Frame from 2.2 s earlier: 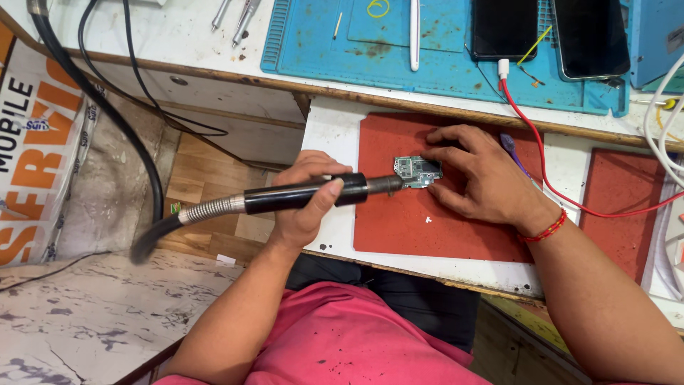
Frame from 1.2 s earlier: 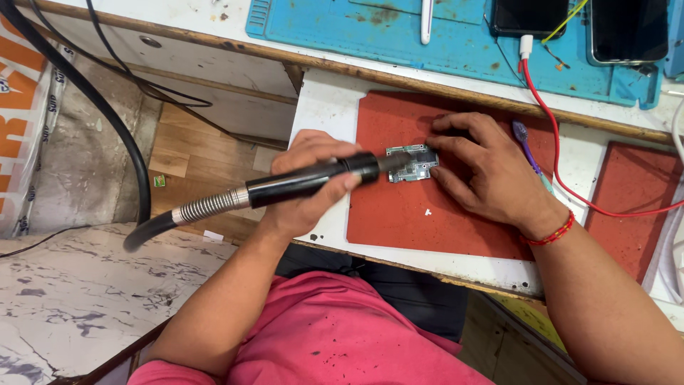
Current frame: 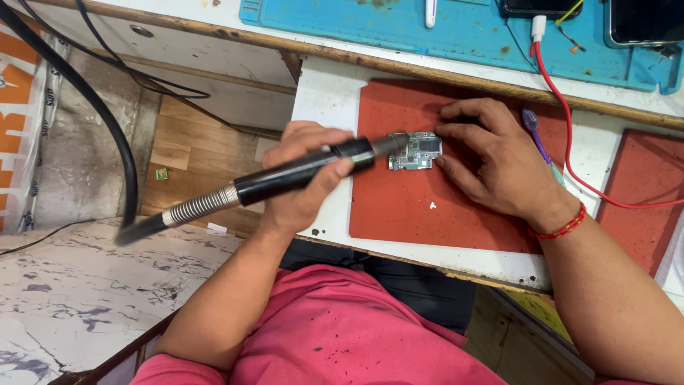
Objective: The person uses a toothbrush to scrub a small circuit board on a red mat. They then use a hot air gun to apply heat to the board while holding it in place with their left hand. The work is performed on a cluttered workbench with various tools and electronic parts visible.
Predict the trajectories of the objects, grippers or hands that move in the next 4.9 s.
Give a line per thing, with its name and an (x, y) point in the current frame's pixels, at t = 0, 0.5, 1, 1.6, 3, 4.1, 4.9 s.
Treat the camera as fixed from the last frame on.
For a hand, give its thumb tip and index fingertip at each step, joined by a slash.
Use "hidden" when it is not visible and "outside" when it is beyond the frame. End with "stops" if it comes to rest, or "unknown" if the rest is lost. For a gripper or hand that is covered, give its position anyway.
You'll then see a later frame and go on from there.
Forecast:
left hand: (353, 173)/(349, 148) (351, 164)/(343, 140) (347, 168)/(347, 149) (347, 167)/(344, 146) (341, 159)/(337, 140) (351, 172)/(350, 149) (342, 162)/(339, 143)

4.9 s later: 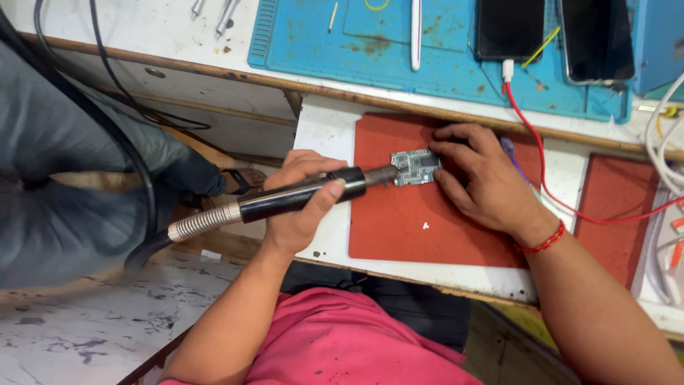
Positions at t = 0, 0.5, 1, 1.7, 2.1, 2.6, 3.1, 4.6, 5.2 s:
black hot air gun: (292, 197) (292, 197) (295, 197) (300, 202) (306, 199) (304, 198) (298, 197) (303, 198) (305, 205)
small green circuit board: (416, 167) (415, 166) (414, 167) (408, 175) (411, 177) (407, 179) (417, 164) (426, 167) (425, 163)
left hand: (342, 183)/(338, 165) (342, 184)/(340, 164) (345, 185)/(342, 164) (352, 192)/(351, 172) (357, 194)/(355, 170) (357, 192)/(353, 168) (345, 185)/(342, 164) (359, 193)/(353, 169) (357, 192)/(351, 169)
right hand: (437, 176)/(431, 144) (441, 176)/(431, 145) (440, 177)/(431, 145) (435, 185)/(426, 155) (436, 185)/(426, 155) (432, 187)/(425, 158) (431, 188)/(425, 143) (440, 184)/(430, 150) (442, 182)/(431, 143)

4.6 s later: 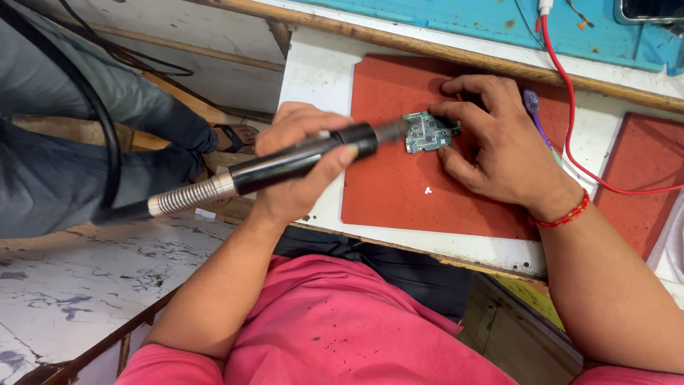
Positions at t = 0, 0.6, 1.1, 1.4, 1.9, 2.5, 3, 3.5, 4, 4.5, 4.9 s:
small green circuit board: (431, 130) (430, 126) (431, 127) (430, 126) (427, 128) (432, 124) (429, 123) (429, 123) (409, 142) (411, 135) (411, 133)
left hand: (354, 159)/(348, 131) (352, 158)/(346, 131) (352, 158)/(343, 129) (348, 148)/(338, 120) (350, 155)/(342, 128) (348, 154)/(338, 128) (347, 152)/(339, 126) (349, 161)/(348, 136) stops
right hand: (445, 150)/(436, 110) (448, 147)/(438, 102) (447, 148)/(439, 104) (447, 148)/(439, 102) (446, 149)/(436, 103) (448, 142)/(440, 98) (449, 144)/(444, 91) (455, 133)/(447, 94) (435, 151)/(431, 115) (440, 146)/(431, 108) (439, 145)/(432, 109)

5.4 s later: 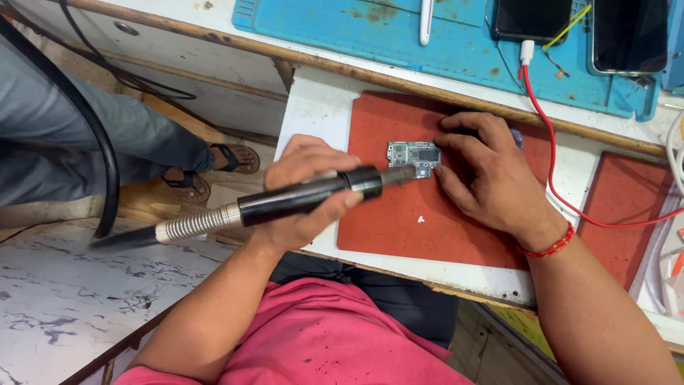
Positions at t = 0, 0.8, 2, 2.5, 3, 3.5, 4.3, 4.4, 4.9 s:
black hot air gun: (297, 199) (276, 179) (291, 191) (285, 189) (282, 190) (285, 191) (286, 176) (292, 193) (297, 195)
small green circuit board: (414, 158) (423, 153) (425, 160) (430, 155) (424, 157) stops
left hand: (355, 196)/(349, 163) (332, 170)/(329, 150) (347, 184)/(343, 162) (343, 183)/(338, 159) (343, 181)/(338, 158) (346, 182)/(343, 156) (347, 173)/(339, 149) (348, 186)/(345, 162) (353, 192)/(350, 161)

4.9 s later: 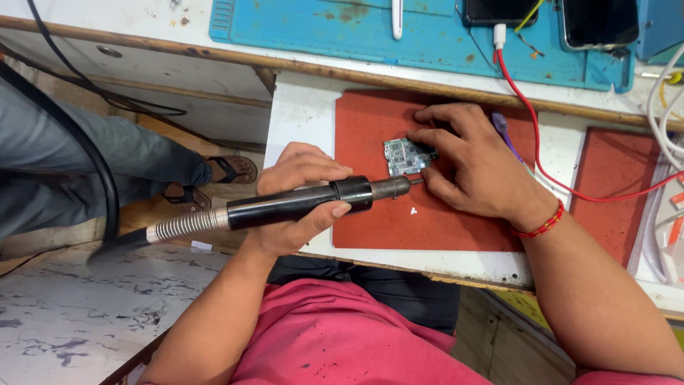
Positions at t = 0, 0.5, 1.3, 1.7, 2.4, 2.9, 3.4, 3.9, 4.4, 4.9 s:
black hot air gun: (289, 205) (285, 201) (276, 193) (271, 194) (278, 194) (279, 195) (283, 203) (283, 205) (282, 205) (280, 199)
small green circuit board: (410, 155) (411, 155) (407, 151) (401, 153) (392, 166) (391, 160) (391, 157) (400, 155) (405, 151) (412, 152)
left hand: (344, 197)/(338, 167) (339, 190)/(332, 163) (333, 187)/(325, 161) (327, 182)/(319, 158) (336, 190)/(329, 165) (338, 187)/(330, 160) (339, 195)/(332, 167) (338, 193)/(331, 169) (335, 193)/(330, 166) (335, 189)/(326, 164)
right hand: (430, 172)/(414, 134) (429, 173)/(414, 135) (420, 173)/(412, 129) (423, 163)/(415, 126) (419, 170)/(409, 139) (420, 168)/(410, 135) (419, 166)/(410, 132) (422, 176)/(410, 129) (413, 173)/(410, 130) (425, 172)/(416, 130)

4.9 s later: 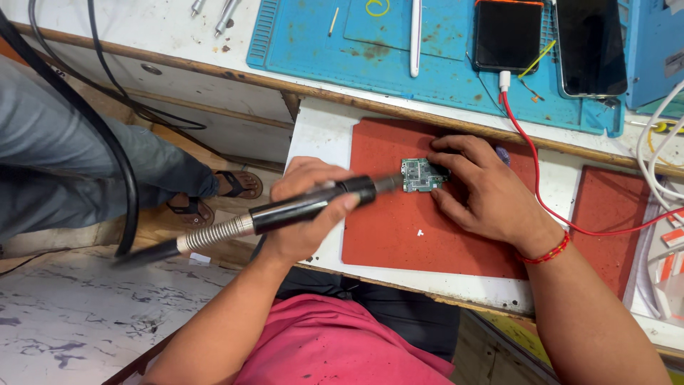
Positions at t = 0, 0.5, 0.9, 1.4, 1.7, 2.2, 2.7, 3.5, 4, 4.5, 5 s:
small green circuit board: (424, 174) (419, 174) (416, 176) (416, 176) (416, 177) (416, 173) (416, 173) (413, 172) (410, 175) (407, 179) (404, 179)

